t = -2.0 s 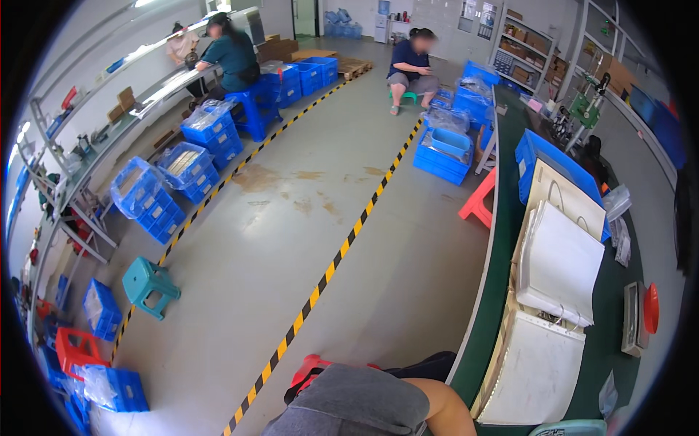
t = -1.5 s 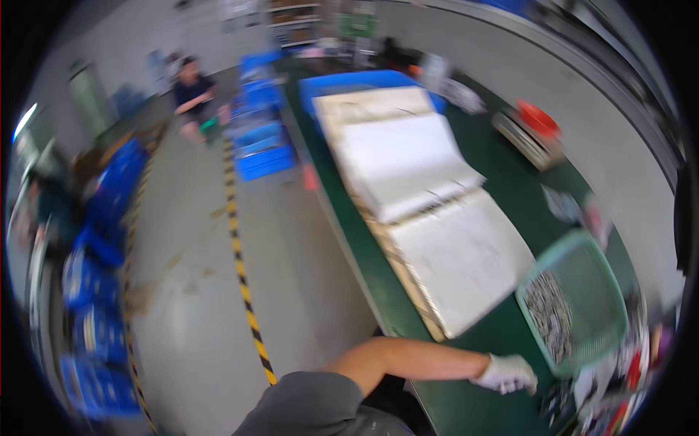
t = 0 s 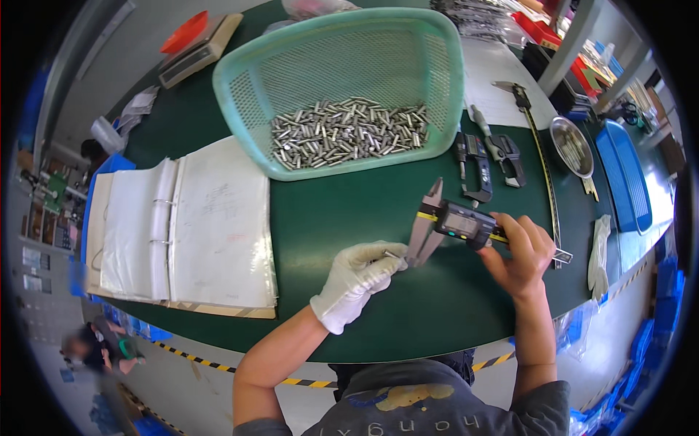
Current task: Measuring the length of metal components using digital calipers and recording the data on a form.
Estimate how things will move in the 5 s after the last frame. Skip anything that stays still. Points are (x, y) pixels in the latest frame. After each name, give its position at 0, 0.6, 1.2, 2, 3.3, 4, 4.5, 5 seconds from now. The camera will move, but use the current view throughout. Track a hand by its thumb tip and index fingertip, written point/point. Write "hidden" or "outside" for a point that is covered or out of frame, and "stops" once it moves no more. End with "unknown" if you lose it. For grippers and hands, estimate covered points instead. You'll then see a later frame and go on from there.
digital caliper: (463, 225) (454, 226) (450, 232) (450, 231) (446, 228) (447, 228) (446, 227) (442, 224)
left hand: (395, 264)/(403, 251) (396, 272)/(402, 256) (392, 277)/(399, 257) (397, 276)/(402, 262) (388, 266)/(387, 256) (386, 263)/(385, 253) (379, 268)/(388, 251) (371, 265)/(386, 233)
right hand: (476, 247)/(498, 217) (475, 249)/(489, 212) (475, 252)/(485, 210) (470, 254)/(485, 225) (468, 252)/(483, 222) (469, 252)/(480, 216) (466, 251)/(485, 228) (464, 249)/(478, 220)

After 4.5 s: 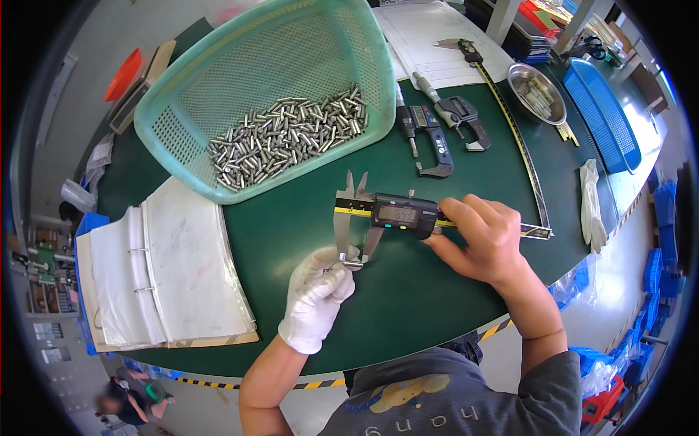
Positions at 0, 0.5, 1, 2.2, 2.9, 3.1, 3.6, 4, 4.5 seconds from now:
digital caliper: (403, 215) (398, 213) (398, 211) (438, 168) (434, 172) (434, 171) (422, 212) (420, 219) (416, 216)
small bunch of metal pins: hidden hidden hidden hidden hidden (271, 153) (344, 263) (350, 272) (349, 271)
left hand: (339, 275)/(346, 254) (332, 272)/(344, 233) (336, 270)/(354, 239) (274, 133)/(272, 125) (296, 140)/(288, 137) (295, 149)/(286, 147) (345, 266)/(312, 251) (355, 275)/(313, 231) (352, 275)/(315, 230)
right hand: (433, 236)/(447, 207) (430, 234)/(438, 199) (429, 234)/(436, 199) (458, 199)/(472, 164) (455, 200)/(468, 165) (457, 200)/(470, 166) (446, 233)/(456, 191) (442, 240)/(452, 197) (439, 241)/(448, 202)

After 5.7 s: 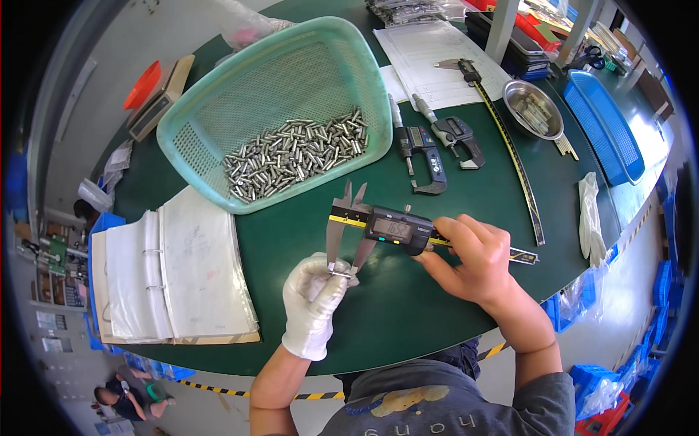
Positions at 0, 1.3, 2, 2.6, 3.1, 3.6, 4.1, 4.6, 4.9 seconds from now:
digital caliper: (399, 230) (441, 181) (419, 218) (417, 218) (414, 219) (414, 221) (406, 222) (410, 223) (414, 221)
small bunch of metal pins: hidden (292, 139) (348, 262) (348, 264) (348, 266) (347, 267) (344, 262) (345, 266) (348, 266)
left hand: (343, 282)/(337, 269) (308, 141)/(307, 139) (348, 270)/(345, 259) stops
right hand: (424, 253)/(439, 228) (454, 214)/(470, 188) (437, 245)/(446, 211) (434, 245)/(444, 211) (433, 246)/(444, 216) (434, 248)/(451, 226) (427, 251)/(444, 225) (432, 250)/(438, 215) (434, 247)/(440, 215)

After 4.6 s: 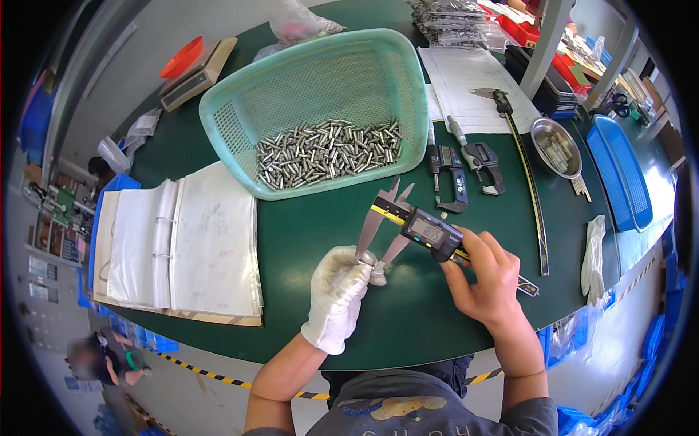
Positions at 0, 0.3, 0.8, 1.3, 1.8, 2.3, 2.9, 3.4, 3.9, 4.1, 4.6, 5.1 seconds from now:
digital caliper: (431, 233) (435, 232) (435, 233) (433, 232) (432, 236) (440, 220) (438, 220) (425, 230) (423, 230) (421, 230) (424, 231) (439, 233)
left hand: (365, 270)/(363, 260) (366, 270)/(365, 260) (366, 271)/(364, 261) (367, 269)/(363, 262) (364, 274)/(363, 259) (350, 250)/(350, 228) (252, 179)/(248, 162) (297, 206)/(291, 201) (286, 129)/(282, 119) (341, 139)/(341, 131) (357, 148)/(355, 147) (367, 268)/(364, 256)
right hand: (447, 263)/(458, 230) (449, 260)/(460, 230) (449, 260)/(460, 230) (448, 261)/(463, 234) (447, 263)/(466, 245) (451, 251)/(470, 229) (452, 249)/(470, 229) (443, 254)/(457, 234) (443, 254)/(458, 234) (443, 255)/(458, 234) (445, 255)/(461, 231) (455, 261)/(466, 222)

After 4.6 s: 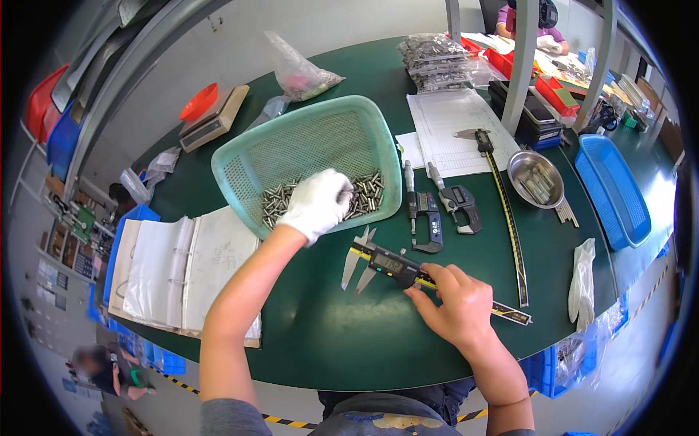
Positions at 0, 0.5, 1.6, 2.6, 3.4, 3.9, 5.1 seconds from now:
digital caliper: (395, 268) (407, 270) (407, 278) (405, 278) (406, 278) (407, 278) (402, 274)
left hand: (344, 197)/(343, 195) (341, 299)/(341, 290) (337, 308)/(339, 299) stops

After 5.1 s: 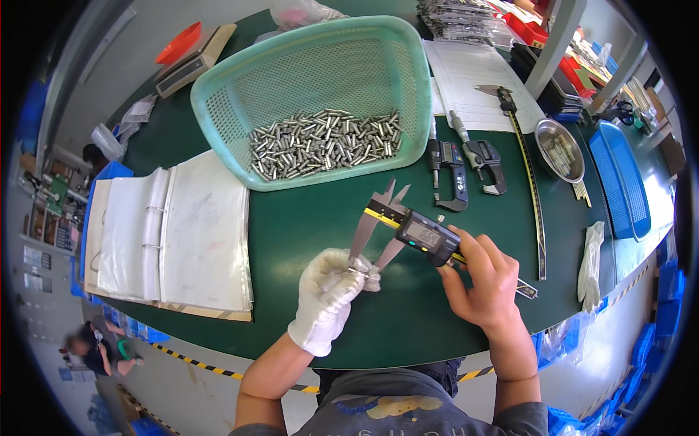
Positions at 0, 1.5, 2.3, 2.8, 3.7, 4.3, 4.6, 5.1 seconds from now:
digital caliper: (428, 237) (432, 232) (463, 213) (438, 228) (369, 231) (559, 199) (620, 208) (546, 224)
left hand: (358, 280)/(355, 267) (359, 272)/(361, 261) (364, 200)/(354, 188) (417, 258)/(420, 246) (383, 263)/(385, 254) (399, 287)/(416, 265) (348, 145)/(342, 141) (354, 126)/(348, 125)
right hand: (443, 265)/(455, 230) (438, 265)/(462, 240) (467, 245)/(480, 225) (438, 250)/(441, 251) (404, 261)/(413, 249) (566, 239)/(567, 232) (613, 231)/(626, 222) (550, 251)/(569, 247)

